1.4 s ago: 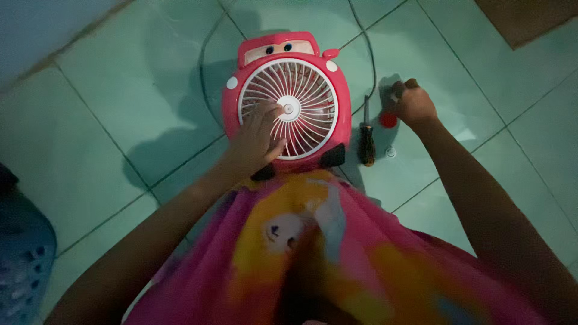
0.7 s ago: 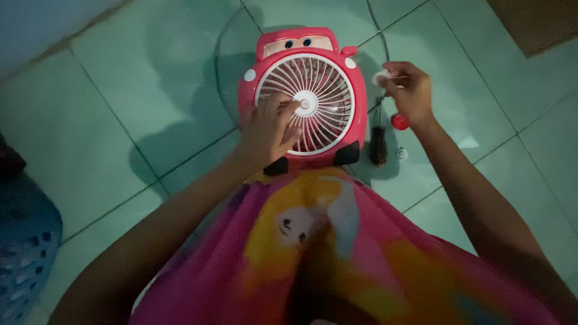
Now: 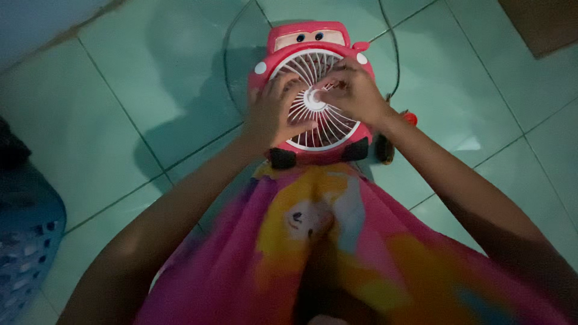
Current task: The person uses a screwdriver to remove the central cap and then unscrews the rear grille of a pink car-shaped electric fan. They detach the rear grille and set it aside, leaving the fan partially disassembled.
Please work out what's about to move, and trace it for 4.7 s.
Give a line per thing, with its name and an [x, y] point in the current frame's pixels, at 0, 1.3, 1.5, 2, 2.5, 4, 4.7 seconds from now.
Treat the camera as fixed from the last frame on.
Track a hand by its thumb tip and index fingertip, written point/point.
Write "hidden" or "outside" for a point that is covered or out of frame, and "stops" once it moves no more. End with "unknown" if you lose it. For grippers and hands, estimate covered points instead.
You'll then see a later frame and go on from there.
small silvery ring: [407, 152] [407, 152] [407, 152] [407, 152] [412, 137] [303, 104] [300, 102]
left hand: [314, 128]/[303, 87] [305, 130]/[305, 95] [301, 129]/[305, 96] [301, 132]/[308, 100] [300, 122]/[307, 97] [307, 117]/[306, 97] [309, 109]/[305, 96]
right hand: [321, 99]/[319, 87] [333, 105]/[330, 83] [417, 72]/[417, 64] [405, 164]/[417, 152] [410, 141]/[417, 135] [371, 95]/[384, 68] [398, 135]/[411, 114]

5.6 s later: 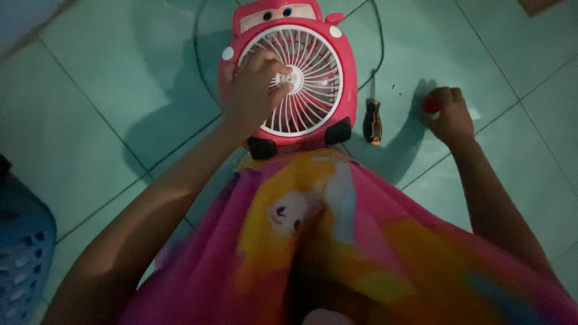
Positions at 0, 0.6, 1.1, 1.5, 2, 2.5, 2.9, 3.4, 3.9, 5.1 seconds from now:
black and yellow screwdriver: [372, 120] [372, 120] [372, 120] [372, 120] [372, 120] [372, 120] [371, 122] [394, 109] [393, 39] [341, 32]
white plastic hub cap: [293, 79] [287, 81] [278, 84] [266, 88] [267, 86] [269, 84] [273, 85] stops
tiny dark screw: [394, 87] [385, 75] [374, 60] [291, 70] [286, 77] hidden hidden hidden hidden hidden
right hand: [422, 116]/[434, 93] [410, 94]/[411, 91] [385, 59]/[388, 47] [296, 72]/[301, 54] [290, 82]/[294, 69] [378, 61]/[384, 59] [367, 130]/[395, 114] [397, 99]/[402, 98] [393, 27]/[387, 34] [324, 36]/[333, 33]

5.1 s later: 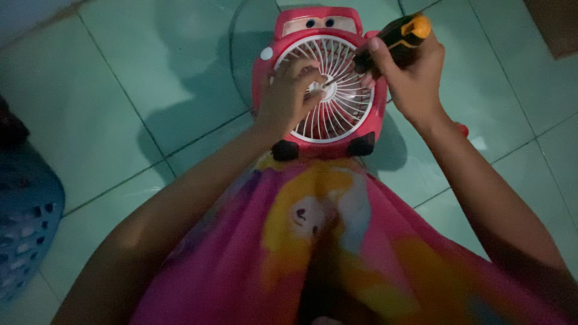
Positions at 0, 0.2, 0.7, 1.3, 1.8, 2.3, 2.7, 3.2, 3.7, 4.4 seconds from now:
black and yellow screwdriver: [390, 43] [392, 44] [427, 42] [436, 40] [436, 41] [438, 47] [432, 41] [399, 20] [429, 16] [391, 12]
tiny dark screw: hidden hidden [329, 89] [332, 84] [335, 92] [340, 94] [328, 102] [324, 107] hidden hidden
left hand: [324, 98]/[322, 80] [325, 97]/[323, 79] [331, 104]/[327, 75] [328, 92]/[324, 89] [335, 98]/[332, 89] [340, 101]/[336, 94] [330, 108]/[321, 103] [331, 112]/[320, 107] [320, 103]/[303, 65] [322, 96]/[320, 78]
right hand: [370, 46]/[378, 45] [377, 43]/[384, 42] [429, 27]/[416, 40] [453, 18]/[430, 39] [451, 23]/[425, 46] [453, 27]/[431, 45] [433, 29]/[415, 44] [367, 31]/[388, 18] [450, 8]/[427, 5] [406, 1]/[394, 9]

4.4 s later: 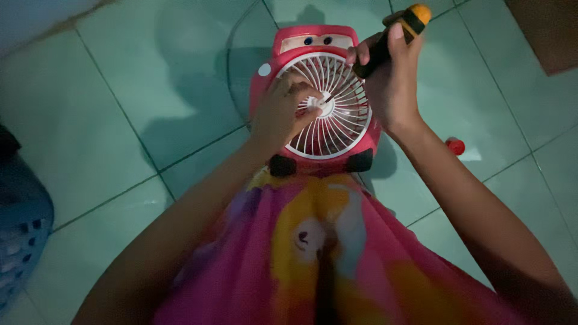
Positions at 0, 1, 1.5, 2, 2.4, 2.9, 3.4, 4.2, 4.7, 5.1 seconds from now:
black and yellow screwdriver: [388, 43] [342, 53] [345, 67] [352, 66] [341, 85] [339, 87] [338, 85] [328, 84] [340, 85] [338, 90]
right hand: [400, 29]/[389, 34] [315, 49]/[334, 18] [332, 62]/[362, 42] [352, 81]/[350, 54] [338, 54]/[362, 56] [361, 75]/[354, 67] [365, 79]/[357, 44] [348, 90]/[337, 66] [343, 80]/[345, 37] [340, 85]/[344, 45]

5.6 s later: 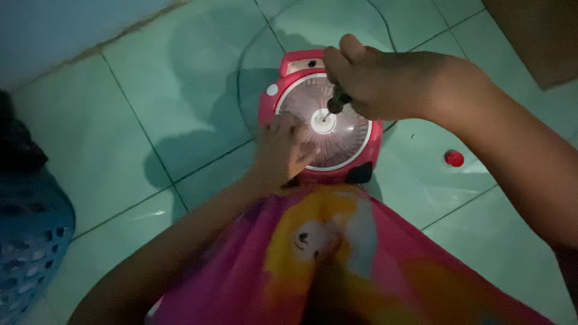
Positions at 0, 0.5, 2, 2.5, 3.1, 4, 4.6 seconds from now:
left hand: [313, 153]/[303, 124] [312, 149]/[297, 99] [319, 139]/[321, 100] [317, 144]/[315, 102] [315, 144]/[311, 102] [311, 146]/[307, 102] [311, 145]/[305, 103]
right hand: [360, 101]/[347, 77] [334, 83]/[357, 51] [346, 101]/[340, 79] [337, 95]/[372, 84] [339, 100]/[340, 65] [348, 92]/[360, 68] [350, 89]/[349, 73]

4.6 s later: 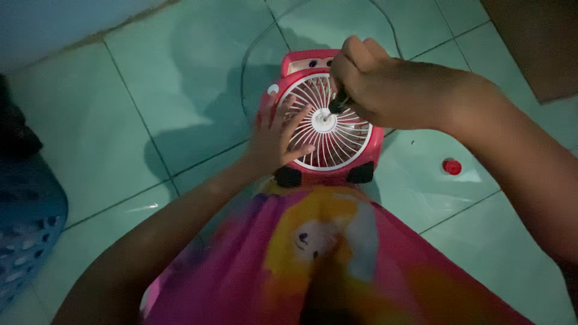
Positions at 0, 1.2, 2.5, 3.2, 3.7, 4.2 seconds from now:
left hand: [312, 152]/[308, 110] [313, 150]/[309, 110] [309, 153]/[306, 110] [319, 157]/[300, 106] [297, 158]/[298, 129] [298, 147]/[294, 106]
right hand: [356, 99]/[356, 84] [332, 79]/[361, 66] [343, 116]/[365, 75] [350, 95]/[364, 88] [333, 105]/[356, 87] [348, 119]/[341, 71]

